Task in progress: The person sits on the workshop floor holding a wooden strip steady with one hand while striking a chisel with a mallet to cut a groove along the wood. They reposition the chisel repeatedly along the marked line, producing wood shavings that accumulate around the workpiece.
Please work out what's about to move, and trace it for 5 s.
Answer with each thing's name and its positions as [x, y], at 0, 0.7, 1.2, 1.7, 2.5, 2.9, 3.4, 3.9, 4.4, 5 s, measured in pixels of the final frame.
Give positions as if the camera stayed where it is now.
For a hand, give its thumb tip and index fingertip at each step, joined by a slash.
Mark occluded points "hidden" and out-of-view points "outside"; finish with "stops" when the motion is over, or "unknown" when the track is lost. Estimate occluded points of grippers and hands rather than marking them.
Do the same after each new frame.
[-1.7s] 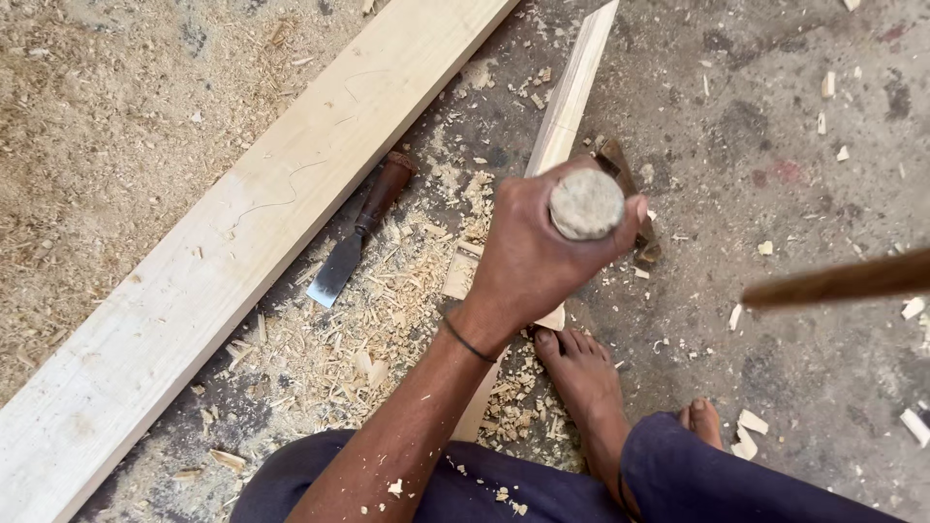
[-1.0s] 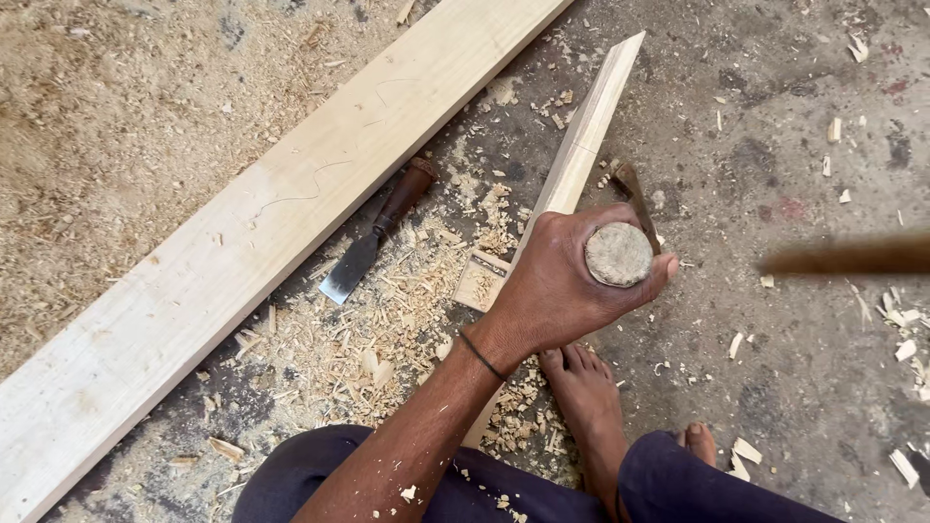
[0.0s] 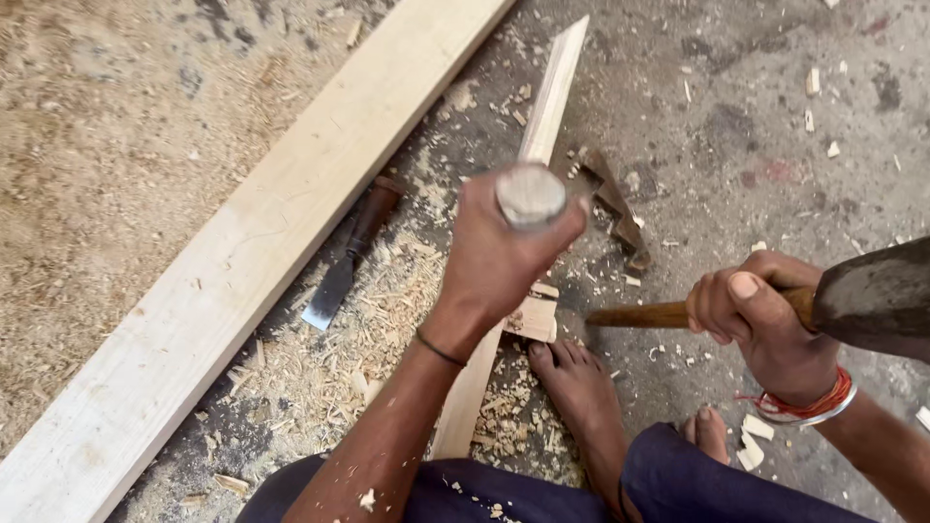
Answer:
chisel with round worn handle top: [529, 198] [502, 212] [549, 230] [542, 249] [532, 278] [536, 158] [547, 194] [466, 227] [473, 222] [512, 229]
adze-style hammer with wooden handle: [814, 305] [820, 318] [839, 293] [684, 260] [685, 231] [750, 312] [770, 385] [795, 377] [811, 369] [815, 366]
left hand: [589, 225]/[580, 229] [564, 205]/[544, 230] [600, 241]/[585, 234] [590, 255]/[579, 216] [574, 281]/[561, 240] [586, 159]/[568, 167] [609, 227]/[583, 230] [527, 219]/[509, 238] [539, 211]/[519, 238] [568, 226]/[551, 239]
right hand: [746, 293]/[748, 331] [528, 332]/[546, 328] [541, 360]/[543, 336] [636, 275]/[623, 257] [638, 316]/[642, 313] [643, 310]/[652, 331] [521, 355]/[529, 342] [531, 355]/[543, 346] [534, 353]/[551, 344] [540, 356]/[561, 347]

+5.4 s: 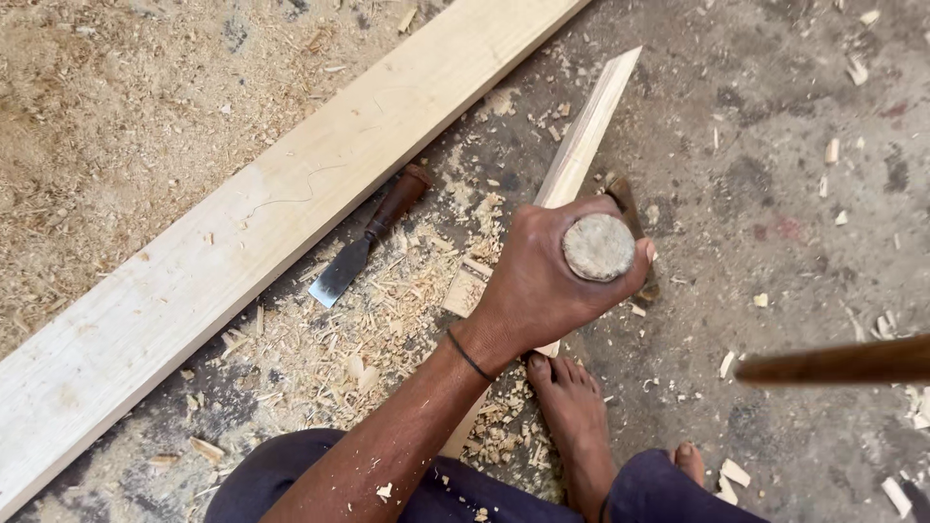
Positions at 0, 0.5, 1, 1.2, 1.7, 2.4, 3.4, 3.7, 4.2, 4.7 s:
chisel with round worn handle top: [597, 248] [606, 264] [590, 283] [588, 305] [580, 202] [561, 217] [591, 240] [610, 275] [597, 260] [582, 275]
adze-style hammer with wooden handle: [850, 363] [887, 427] [718, 262] [812, 299] [824, 373] [816, 403] [831, 403] [829, 401] [825, 371] [750, 246]
left hand: [647, 252]/[633, 248] [658, 290]/[629, 270] [627, 313]/[635, 263] [635, 313]/[624, 302] [626, 213]/[616, 208] [623, 218]/[601, 232] [650, 250]/[631, 256] [660, 287]/[638, 277] [648, 283]/[631, 273] [631, 298]/[616, 252]
right hand: [548, 374]/[550, 364] [540, 372]/[542, 350] [670, 325]/[675, 313] [716, 349]/[718, 361] [743, 348]/[742, 382] [736, 368]/[731, 397] [540, 367]/[556, 364] [545, 370]/[558, 359] [554, 382]/[556, 365] [666, 340]/[661, 310]

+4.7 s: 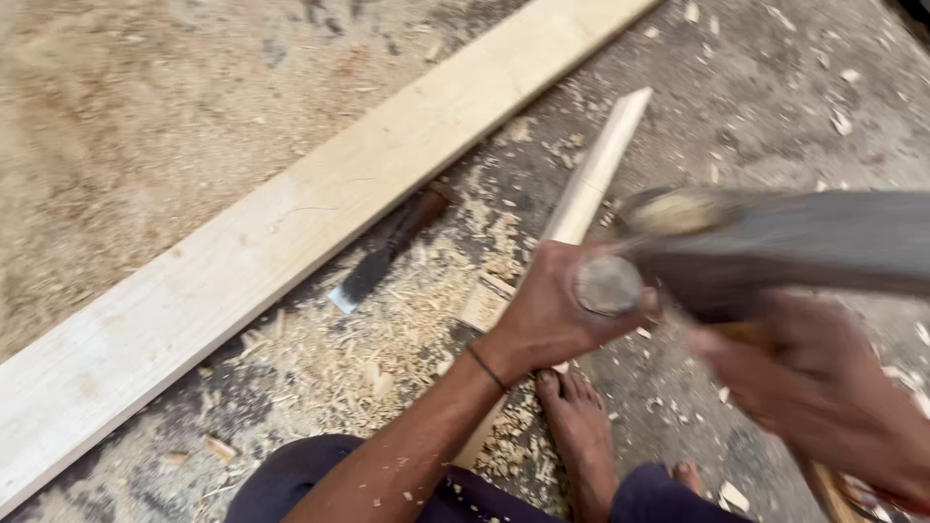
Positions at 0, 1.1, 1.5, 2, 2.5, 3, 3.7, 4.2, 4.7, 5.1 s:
chisel with round worn handle top: [607, 286] [604, 256] [603, 246] [626, 179] [549, 214] [569, 233] [620, 266] [603, 279] [616, 285] [624, 289]
adze-style hammer with wooden handle: [756, 269] [707, 294] [823, 373] [767, 420] [753, 434] [780, 431] [846, 373] [729, 266] [729, 283] [856, 351]
left hand: [653, 308]/[640, 265] [646, 310]/[637, 291] [653, 245]/[640, 255] [650, 202]/[635, 211] [621, 219]/[593, 239] [636, 235]/[607, 255] [673, 293]/[652, 288] [666, 305]/[656, 257] [672, 319]/[668, 266] [666, 316]/[642, 301]
right hand: [678, 354]/[671, 327] [616, 371]/[612, 344] [708, 371]/[708, 382] [590, 375]/[596, 382] [537, 391]/[544, 378] [541, 384]/[547, 381] [551, 396]/[553, 386] [689, 321]/[669, 304] [655, 355]/[660, 350] [545, 400]/[546, 378]

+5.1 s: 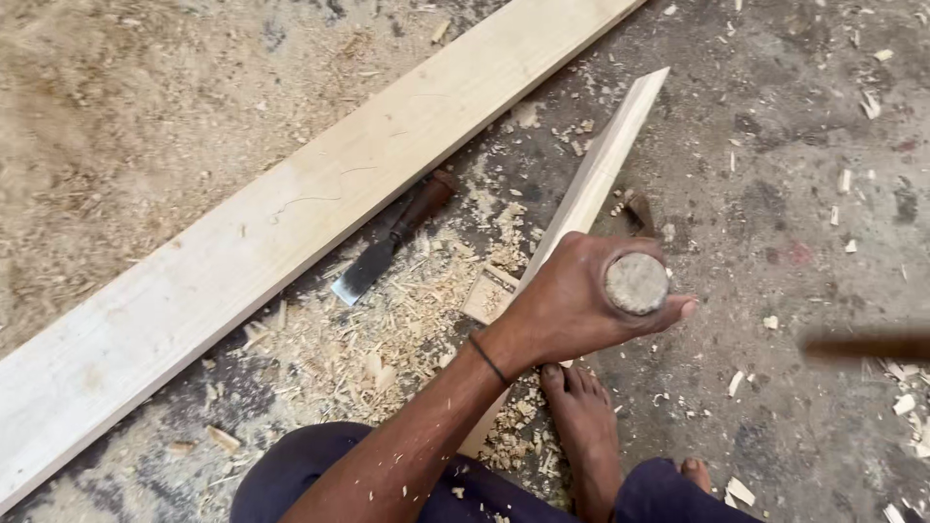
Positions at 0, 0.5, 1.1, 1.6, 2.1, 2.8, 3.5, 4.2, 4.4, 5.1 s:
chisel with round worn handle top: [635, 285] [593, 326] [608, 151] [566, 221] [586, 228] [633, 259] [640, 269] [628, 265] [626, 265] [629, 284]
adze-style hammer with wooden handle: [875, 347] [718, 309] [830, 402] [841, 401] [828, 410] [875, 379] [893, 447] [881, 421] [827, 333] [852, 415]
left hand: [678, 314]/[653, 298] [635, 344]/[642, 308] [640, 164]/[622, 187] [632, 220]/[607, 234] [652, 230]/[626, 249] [681, 273]/[666, 270] [678, 292]/[668, 267] [666, 290]/[653, 254] [664, 281]/[650, 258] [688, 264]/[665, 268]
right hand: [552, 391]/[552, 368] [673, 370]/[681, 362] [732, 369]/[741, 405] [752, 366]/[754, 405] [544, 377]/[551, 373] [561, 393]/[562, 375] [558, 383]/[553, 359] [557, 391]/[556, 371] [550, 390]/[556, 370] [769, 370]/[760, 403]

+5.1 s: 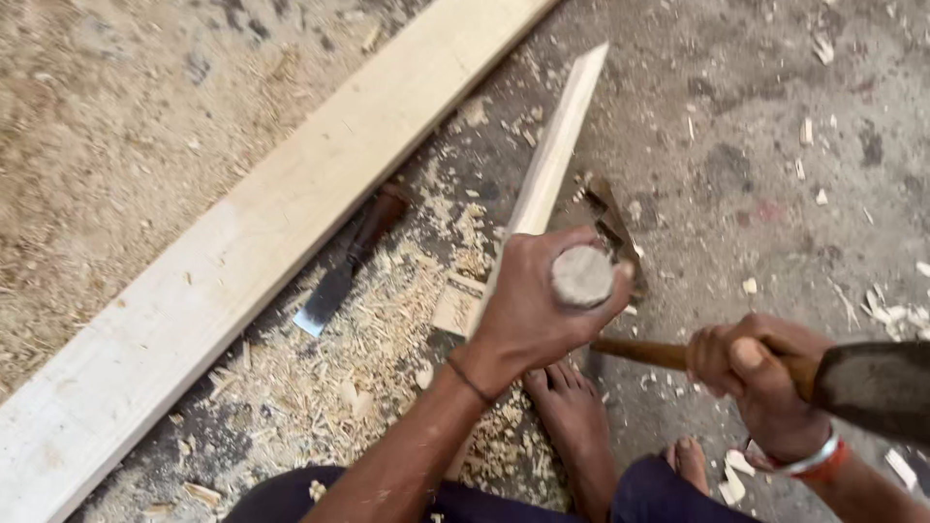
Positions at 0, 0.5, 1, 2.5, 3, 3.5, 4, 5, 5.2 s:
chisel with round worn handle top: [581, 278] [506, 235] [519, 235] [576, 249] [590, 264] [575, 271] [568, 301] [553, 265] [567, 269]
adze-style hammer with wooden handle: [821, 378] [835, 345] [831, 355] [791, 217] [842, 233] [871, 394] [704, 267] [804, 396] [824, 388]
left hand: [636, 250]/[615, 257] [576, 227]/[548, 254] [594, 226]/[564, 258] [632, 259]/[616, 244] [638, 296]/[612, 284] [620, 302]/[603, 288] [598, 326]/[596, 278] [602, 279]/[587, 289] [625, 266]/[612, 280]
right hand: [735, 344]/[732, 376] [769, 312]/[761, 357] [690, 318]/[665, 321] [543, 349]/[554, 337] [541, 382]/[542, 365] [540, 364]/[550, 351] [654, 334]/[647, 314] [729, 366]/[734, 397] [745, 352]/[747, 388]

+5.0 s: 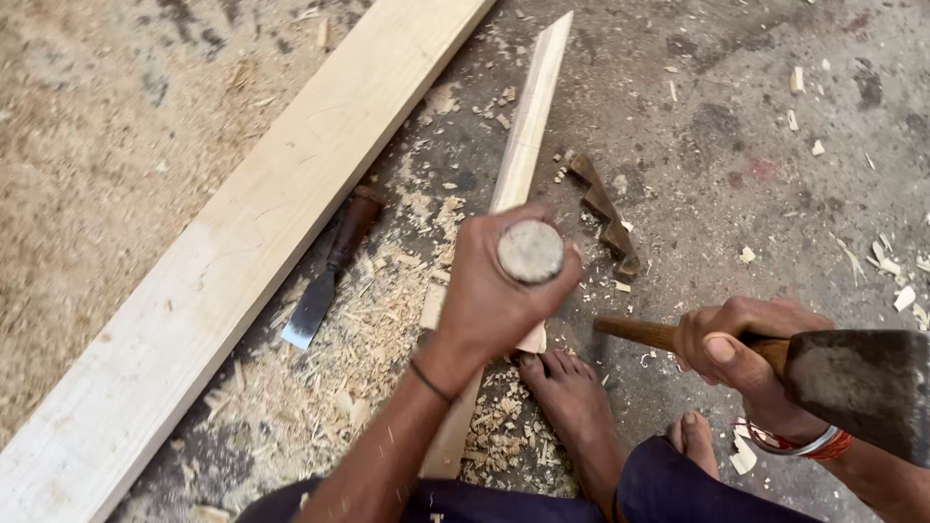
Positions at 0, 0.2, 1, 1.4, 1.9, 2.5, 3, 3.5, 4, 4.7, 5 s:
chisel with round worn handle top: [529, 253] [534, 258] [477, 250] [483, 249] [520, 273] [516, 257] [526, 254] [547, 246] [564, 239] [570, 250] [573, 254]
adze-style hammer with wooden handle: [799, 363] [821, 352] [842, 305] [848, 306] [865, 268] [852, 114] [714, 181] [680, 214] [796, 92] [693, 191] [831, 175]
left hand: [580, 262]/[565, 273] [593, 248]/[582, 265] [544, 229]/[528, 254] [554, 230]/[534, 254] [580, 265]/[565, 270] [571, 255]/[562, 253] [582, 265]/[570, 229] [600, 271]/[589, 228] [609, 272]/[599, 221] [605, 284]/[595, 215] [604, 280]/[597, 243]
right hand: [719, 339]/[728, 370] [735, 322]/[742, 359] [526, 352]/[539, 341] [534, 360]/[551, 348] [546, 375]/[537, 354] [552, 363]/[555, 345] [644, 268]/[632, 250] [644, 302]/[652, 274] [572, 348]/[572, 328] [581, 367]/[571, 341] [558, 367]/[552, 334]

